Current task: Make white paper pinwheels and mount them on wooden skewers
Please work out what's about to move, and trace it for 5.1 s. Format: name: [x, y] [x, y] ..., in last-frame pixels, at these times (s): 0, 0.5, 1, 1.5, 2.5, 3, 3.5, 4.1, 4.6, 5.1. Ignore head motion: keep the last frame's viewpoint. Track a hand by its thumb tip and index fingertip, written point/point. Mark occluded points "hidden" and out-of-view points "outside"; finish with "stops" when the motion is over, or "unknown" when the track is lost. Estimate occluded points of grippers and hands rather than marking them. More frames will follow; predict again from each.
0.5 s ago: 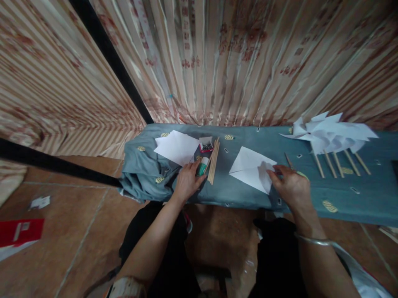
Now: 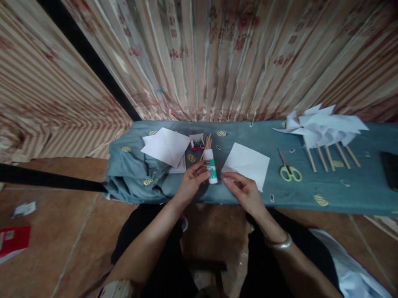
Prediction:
green and white glue stick: [211, 168] [241, 170] [249, 171] [257, 171] [289, 153] [268, 153] [270, 156] [264, 156] [261, 155] [258, 155]
white glue stick cap: [208, 154] [230, 159] [233, 166] [194, 159] stops
left hand: [213, 172]/[211, 163] [237, 169]/[231, 161] [239, 172]/[233, 163] [198, 164]/[198, 157] [250, 189]/[253, 172] stops
right hand: [226, 180]/[223, 175] [251, 177]/[246, 174] [258, 176]/[257, 173] [267, 169]/[263, 171] [300, 145]/[296, 154] [273, 147]/[268, 154] [268, 154]/[269, 154] [260, 153]/[262, 158] [255, 154]/[259, 158] [251, 154]/[255, 158]

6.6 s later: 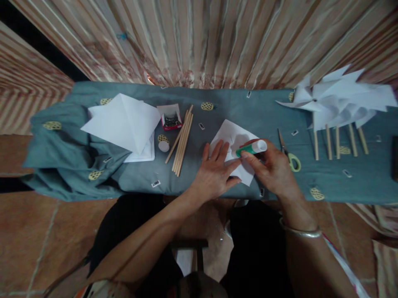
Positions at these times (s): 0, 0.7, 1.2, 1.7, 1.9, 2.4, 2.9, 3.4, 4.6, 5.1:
green and white glue stick: [251, 149] [254, 146] [253, 143] [251, 142] [249, 142] [247, 142] [247, 144] [249, 147] [262, 142] [234, 150]
white glue stick cap: [164, 146] [164, 146] [164, 146] [164, 146] [164, 146] [164, 146] [164, 146] [164, 146] hidden [184, 147]
left hand: [239, 181]/[241, 161] [239, 181]/[241, 161] [238, 181]/[240, 161] [239, 181]/[240, 162] [238, 181]/[239, 162] [239, 181]/[240, 161] [239, 181]/[240, 161] [238, 181]/[240, 160] [180, 147]/[179, 131] [183, 151]/[183, 138]
right hand: [242, 154]/[244, 148] [246, 150]/[247, 146] [244, 146]/[247, 143] [241, 146]/[245, 141] [240, 146]/[244, 141] [239, 147]/[242, 142] [238, 149]/[241, 145] [241, 152]/[243, 149] [262, 146]/[263, 141] [236, 154]/[234, 146]

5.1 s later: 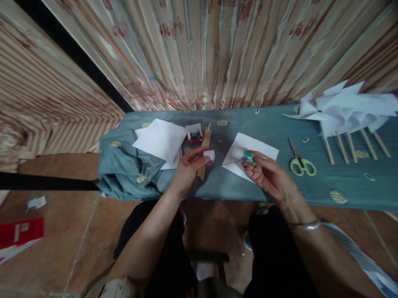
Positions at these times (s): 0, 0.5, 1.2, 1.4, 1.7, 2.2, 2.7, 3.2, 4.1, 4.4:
green and white glue stick: [251, 156] [239, 161] [236, 165] [230, 169] [213, 166] [185, 159] [188, 165] stops
white glue stick cap: [210, 155] [217, 158] [219, 163] [214, 168] [197, 170] [190, 172] [183, 174] stops
white paper square with diagonal cuts: [250, 156] [250, 156] [250, 156] [250, 156] [250, 156] [250, 156] [252, 159] [251, 158] [254, 164] [253, 162]
left hand: [210, 158]/[208, 148] [220, 162]/[219, 152] [223, 170]/[221, 157] [224, 176]/[224, 161] [208, 171]/[206, 163] [184, 167]/[177, 162] [241, 188]/[242, 181] [256, 183]/[253, 182] [251, 183]/[252, 178] [247, 181]/[252, 178]
right hand: [253, 158]/[250, 153] [243, 165]/[240, 157] [236, 168]/[234, 162] [231, 172]/[229, 165] [228, 169]/[224, 162] [250, 159]/[245, 155] [277, 158]/[274, 157] [280, 162]/[277, 161] [255, 177]/[255, 177] [253, 173]/[255, 175]

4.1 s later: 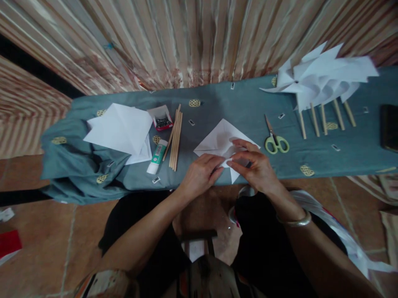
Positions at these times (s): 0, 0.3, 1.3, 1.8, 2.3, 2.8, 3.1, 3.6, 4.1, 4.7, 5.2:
left hand: [224, 169]/[225, 163] [221, 167]/[226, 163] [220, 162]/[225, 158] [219, 161]/[225, 158] [219, 161]/[225, 158] [219, 161]/[225, 159] [223, 164]/[224, 160] [222, 163]/[222, 161] [208, 155]/[214, 151] [224, 173]/[222, 171] [221, 171]/[222, 170]
right hand: [228, 162]/[229, 162] [227, 158]/[230, 159] [229, 156]/[229, 157] [232, 157]/[223, 151] [240, 154]/[228, 148] [232, 160]/[222, 151] [230, 160]/[220, 151] [246, 147]/[237, 134] [244, 148]/[245, 138] [244, 149]/[245, 141] [237, 165]/[234, 161]

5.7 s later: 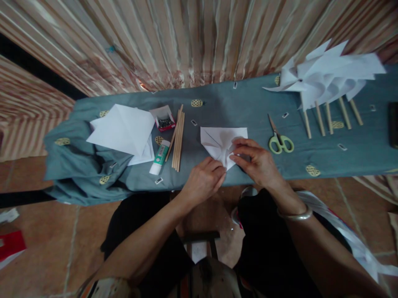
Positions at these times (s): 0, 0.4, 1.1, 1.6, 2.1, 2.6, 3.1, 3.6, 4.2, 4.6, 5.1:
left hand: [226, 174]/[224, 174] [225, 174]/[224, 174] [225, 174]/[223, 175] [225, 174]/[223, 175] [224, 174]/[222, 175] [224, 174]/[222, 175] [224, 174]/[222, 175] [224, 176]/[222, 175] [224, 176]/[226, 170] [216, 170]/[220, 166] [203, 151]/[212, 146]
right hand: [231, 156]/[230, 157] [229, 153]/[230, 156] [227, 153]/[228, 156] [227, 154]/[228, 155] [227, 154]/[228, 156] [226, 155]/[226, 154] [229, 158]/[221, 154] [227, 163]/[218, 153] [247, 144]/[238, 129] [241, 133]/[238, 128] [249, 150]/[247, 145]

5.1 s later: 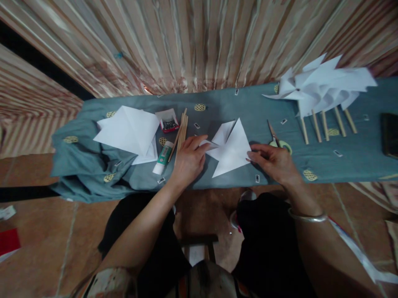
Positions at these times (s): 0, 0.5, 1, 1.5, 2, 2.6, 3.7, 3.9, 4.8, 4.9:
left hand: [205, 153]/[213, 148] [228, 171]/[224, 170] [221, 172]/[221, 171] [224, 174]/[223, 174] [225, 175]/[231, 167] [226, 175]/[231, 168] [226, 175]/[230, 170] stops
right hand: [249, 153]/[247, 149] [250, 150]/[247, 143] [250, 166]/[242, 155] [243, 158]/[242, 156] [233, 154]/[233, 155] [233, 154]/[232, 155] [231, 155]/[227, 152] [231, 155]/[226, 153] [234, 164]/[223, 153] [234, 163]/[222, 152]

